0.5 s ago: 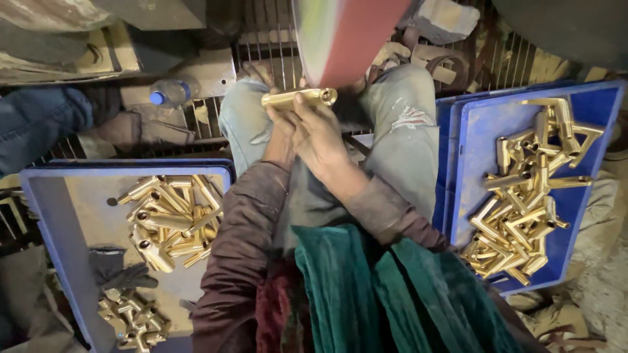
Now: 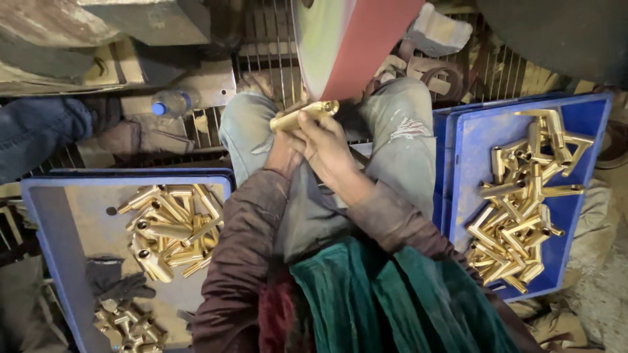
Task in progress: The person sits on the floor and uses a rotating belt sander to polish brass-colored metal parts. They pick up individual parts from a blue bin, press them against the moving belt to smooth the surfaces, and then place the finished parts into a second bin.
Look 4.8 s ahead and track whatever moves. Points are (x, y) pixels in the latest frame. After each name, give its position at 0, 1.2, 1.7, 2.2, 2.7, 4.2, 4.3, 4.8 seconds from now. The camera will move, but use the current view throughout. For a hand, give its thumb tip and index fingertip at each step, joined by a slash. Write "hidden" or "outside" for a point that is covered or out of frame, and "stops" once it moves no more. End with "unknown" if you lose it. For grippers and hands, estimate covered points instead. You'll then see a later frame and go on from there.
brass faucet body: (304, 116) (317, 124) (320, 127) (331, 135) (320, 127) (328, 126) (327, 123) (333, 117)
left hand: (293, 107)/(304, 91) (306, 99)/(326, 104) (307, 100)/(329, 104) (304, 121)/(323, 120) (301, 99)/(314, 112) (303, 103)/(322, 101) (304, 105)/(321, 103) (308, 103)/(322, 100)
right hand: (306, 114)/(294, 115) (317, 129)/(306, 120) (318, 133)/(313, 136) (329, 158)/(321, 152) (316, 129)/(305, 127) (323, 129)/(317, 128) (324, 127)/(319, 129) (329, 124)/(326, 120)

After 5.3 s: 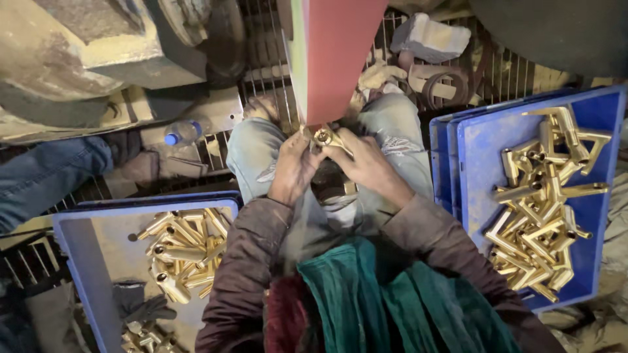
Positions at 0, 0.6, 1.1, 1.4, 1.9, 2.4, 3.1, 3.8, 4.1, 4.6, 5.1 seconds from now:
brass faucet body: (328, 140) (331, 137) (331, 134) (333, 134) (330, 132) (336, 134) (327, 198) (326, 193) (329, 190) (337, 180) (334, 188)
small grey rag: hidden hidden hidden hidden hidden hidden (315, 195) (320, 190) (315, 186) (295, 208) (288, 217)
left hand: (304, 127)/(319, 123) (309, 129)/(322, 124) (309, 130)/(321, 126) (310, 131)/(324, 127) (310, 130)/(324, 125) (311, 134)/(326, 132) (305, 199)/(323, 185) (308, 206)/(315, 177) (312, 213)/(313, 183) (285, 214)/(290, 188) (296, 214)/(299, 200)
right hand: (327, 146)/(334, 137) (330, 144)/(338, 136) (335, 139)/(342, 132) (341, 138)/(342, 130) (337, 133)/(333, 125) (343, 141)/(339, 131) (349, 225)/(349, 214) (343, 213)/(347, 186) (356, 201)/(351, 186) (368, 187)/(355, 182) (361, 182)/(355, 176)

